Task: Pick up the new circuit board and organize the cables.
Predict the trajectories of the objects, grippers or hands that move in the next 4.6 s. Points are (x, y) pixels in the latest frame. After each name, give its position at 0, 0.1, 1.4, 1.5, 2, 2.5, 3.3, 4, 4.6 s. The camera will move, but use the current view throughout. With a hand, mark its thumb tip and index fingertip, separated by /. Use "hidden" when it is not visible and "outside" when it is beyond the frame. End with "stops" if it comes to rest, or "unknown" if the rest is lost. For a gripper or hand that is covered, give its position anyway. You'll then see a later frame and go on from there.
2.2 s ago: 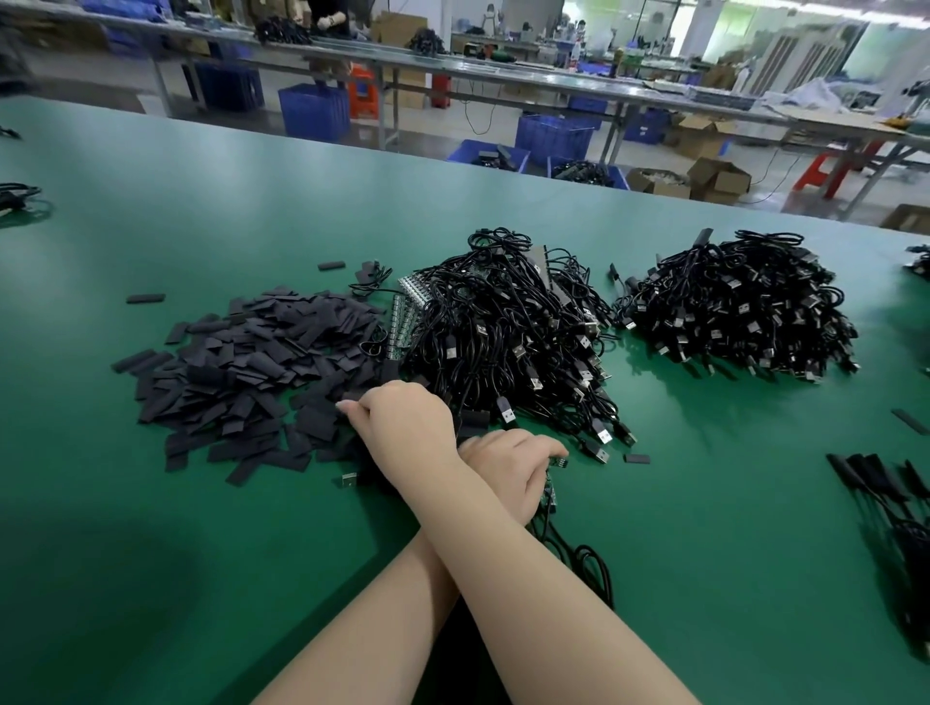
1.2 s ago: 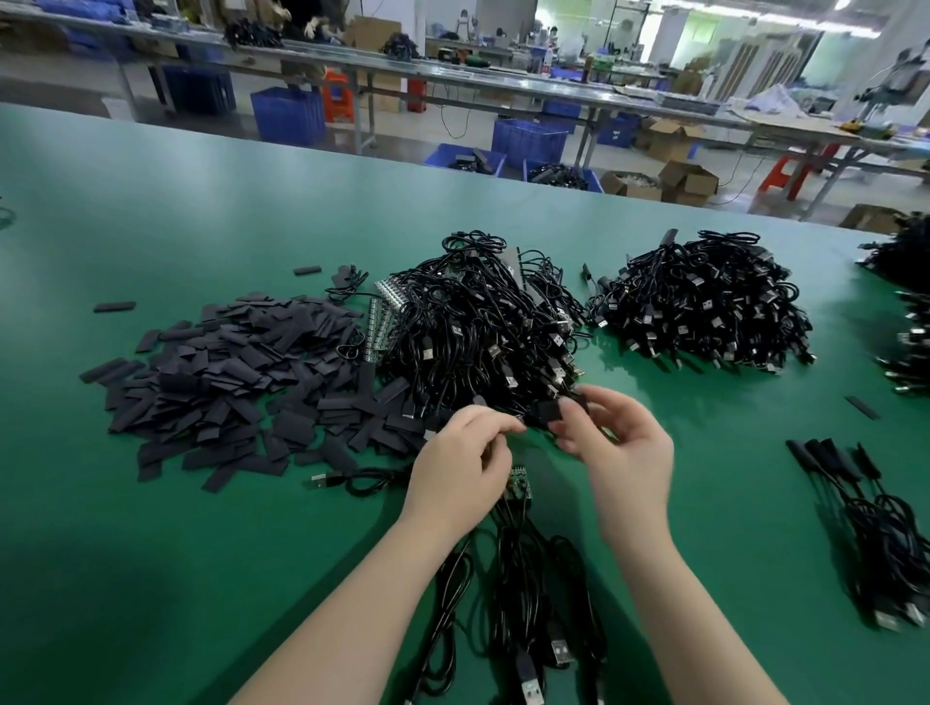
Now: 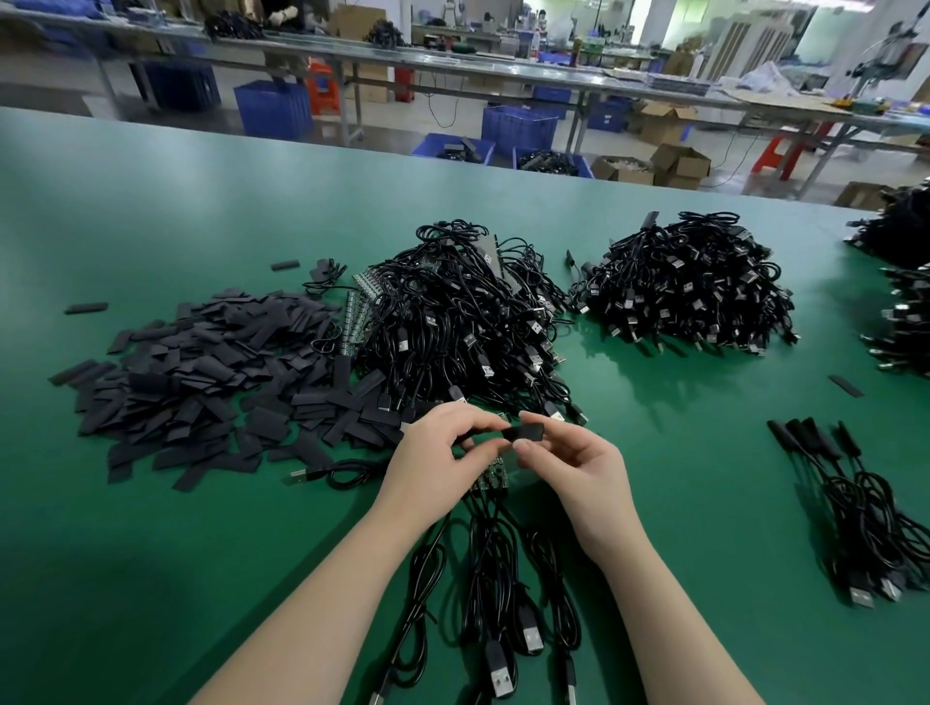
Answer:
flat black sleeve: (525, 432) (525, 432) (527, 432) (527, 432) (538, 426) (539, 427) (543, 423) (544, 426) (535, 426)
right hand: (513, 447)/(517, 415) (514, 444)/(519, 417) (525, 432)/(527, 432) (523, 434)/(526, 428) (537, 425)/(540, 434) (541, 422)/(540, 430) (536, 427)/(540, 423) (529, 432)/(543, 431) (523, 438)/(535, 426)

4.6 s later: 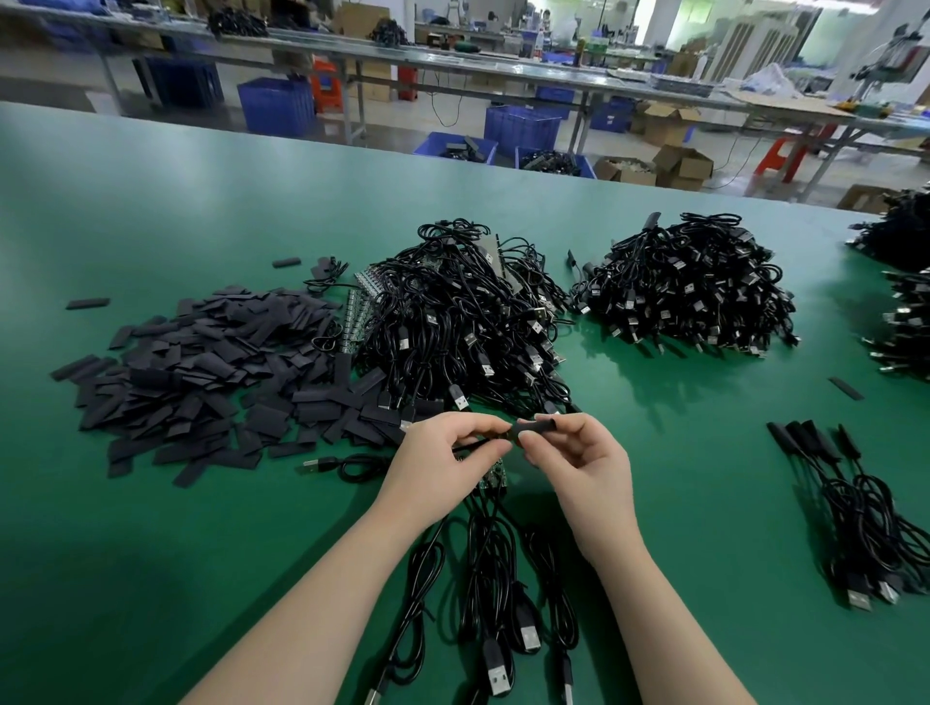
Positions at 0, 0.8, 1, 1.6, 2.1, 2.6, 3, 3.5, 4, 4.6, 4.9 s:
flat black sleeve: (535, 426) (537, 425) (540, 423) (537, 425) (538, 424) (539, 424) (540, 427) (537, 428) (528, 419) (510, 422) (522, 423)
left hand: (506, 442)/(517, 429) (508, 441)/(512, 425) (507, 440)/(511, 422) (505, 440)/(515, 420) (505, 441)/(513, 419) (505, 442)/(510, 421) (507, 440)/(518, 421) (504, 439)/(511, 418) (503, 438)/(509, 412) (491, 435)/(494, 411) (489, 439)/(503, 416)
right hand: (522, 437)/(534, 426) (522, 433)/(532, 418) (523, 434)/(533, 421) (522, 432)/(530, 412) (526, 431)/(531, 413) (527, 432)/(532, 419) (518, 435)/(530, 420) (515, 442)/(525, 430) (519, 436)/(542, 388) (504, 448)/(522, 393) (499, 443)/(528, 390)

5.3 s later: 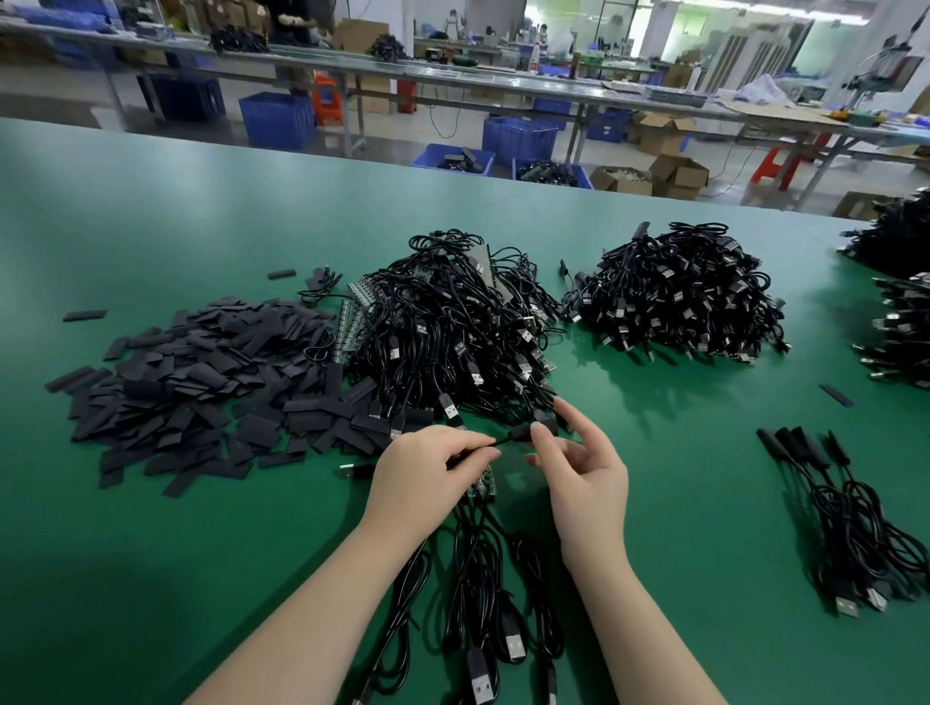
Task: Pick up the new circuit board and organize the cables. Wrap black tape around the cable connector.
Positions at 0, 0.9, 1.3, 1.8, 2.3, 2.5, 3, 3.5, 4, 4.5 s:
black USB cable with small board: (372, 471) (371, 470) (464, 463) (670, 428) (745, 531) (798, 562) (821, 554) stops
flat black sleeve: (532, 430) (533, 430) (570, 423) (803, 380) (674, 435) (704, 444) (743, 448) stops
green circuit board strip with cables: (481, 484) (481, 484) (481, 484) (481, 484) (481, 484) (481, 484) (481, 484) (486, 447) stops
left hand: (495, 449)/(498, 436) (493, 452)/(497, 438) (490, 458)/(500, 444) (459, 418)/(469, 396) (458, 422)/(475, 409) (457, 420)/(474, 408) (460, 429)/(468, 425) (497, 465)/(485, 415) (498, 458)/(489, 419) (499, 453)/(480, 427)
right hand: (535, 429)/(548, 403) (514, 437)/(514, 424) (542, 419)/(532, 428) (713, 393)/(686, 391) (662, 477)/(680, 449) (670, 476)/(720, 462) (468, 484)/(497, 448) (503, 463)/(519, 454) (506, 450)/(509, 441) (505, 449)/(508, 451)

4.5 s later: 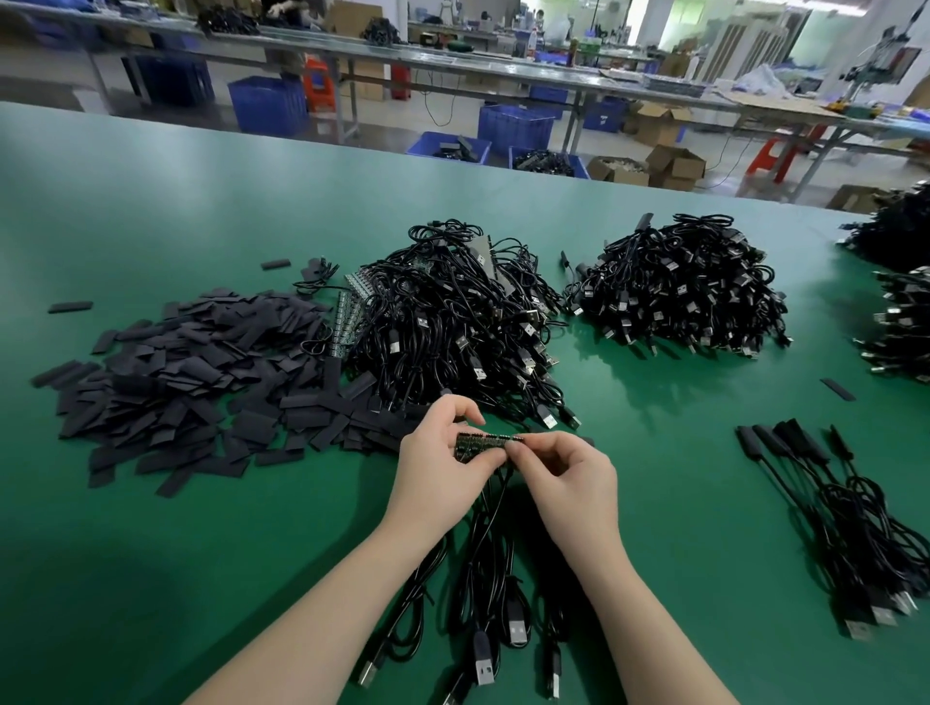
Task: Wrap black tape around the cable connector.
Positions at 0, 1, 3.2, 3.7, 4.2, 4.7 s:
green circuit board strip with cables: (485, 445) (482, 479) stops
black USB cable with small board: (507, 564) (492, 560) (365, 453) (359, 455) stops
flat black sleeve: hidden hidden (527, 390) (542, 430) (519, 441) (512, 437)
left hand: (502, 450)/(484, 424) (474, 418)/(467, 379) (475, 442)/(482, 426) (471, 431)/(485, 405) (493, 458)/(494, 428) (488, 452)/(496, 430)
right hand: (508, 446)/(512, 448) (539, 400)/(543, 406) (513, 394)/(517, 371) (552, 418)/(548, 409) (523, 432)/(529, 419) (507, 443)/(513, 415)

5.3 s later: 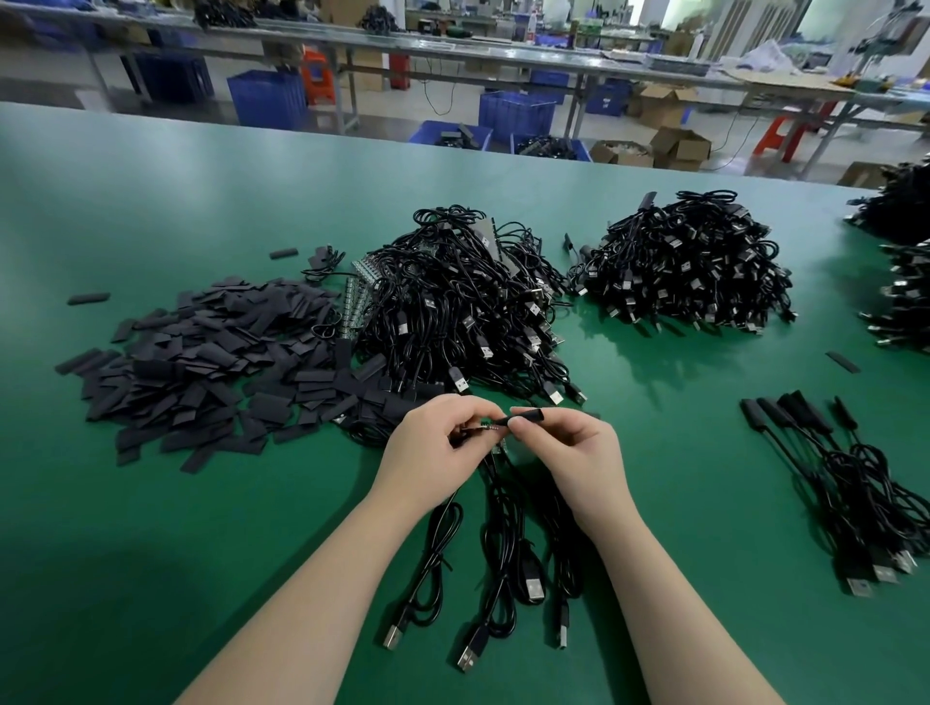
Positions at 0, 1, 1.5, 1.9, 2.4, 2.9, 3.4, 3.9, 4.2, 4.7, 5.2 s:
flat black sleeve: (525, 417) (529, 415) (540, 411) (535, 408) (530, 413) (533, 409) (534, 409) (520, 401) (511, 404) (507, 410) (515, 412)
right hand: (508, 422)/(510, 415) (513, 420)/(513, 417) (526, 416)/(532, 409) (518, 418)/(528, 404) (518, 418)/(519, 407) (516, 414)/(515, 413) (511, 420)/(507, 424) (519, 412)/(542, 367) (518, 415)/(527, 378) (511, 423)/(520, 380) (514, 423)/(519, 385)

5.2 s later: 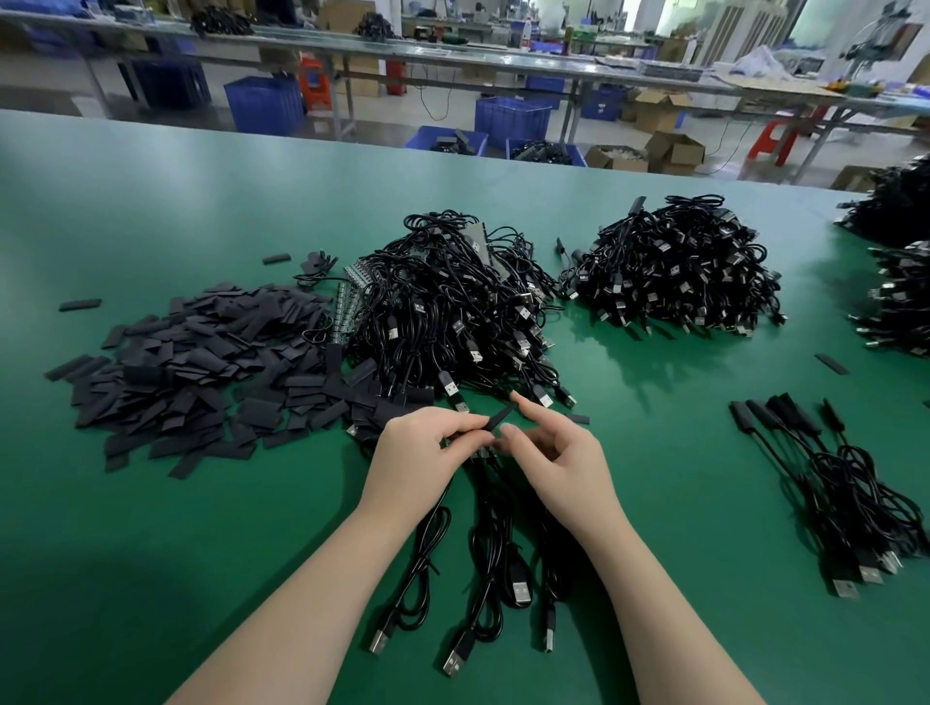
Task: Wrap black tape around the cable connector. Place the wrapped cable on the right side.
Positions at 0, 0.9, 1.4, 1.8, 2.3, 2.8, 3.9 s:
green circuit board strip with cables: (481, 452) (481, 452) (481, 452) (481, 452) (481, 452) (462, 444) (472, 420)
black USB cable with small board: (368, 443) (374, 445) (456, 437) (622, 415) (797, 499) stops
flat black sleeve: (500, 416) (521, 413) (526, 412) (683, 322) (714, 421) (747, 421) (747, 421)
left hand: (486, 434)/(488, 415) (482, 434)/(495, 412) (484, 433)/(482, 425) (453, 394)/(448, 356) (453, 409)/(466, 387) (482, 432)/(474, 414) (490, 429)/(491, 414)
right hand: (503, 427)/(508, 389) (488, 430)/(487, 440) (491, 431)/(484, 438) (651, 365)/(641, 369) (764, 482)/(735, 452) (507, 444)/(514, 417) (498, 425)/(501, 416)

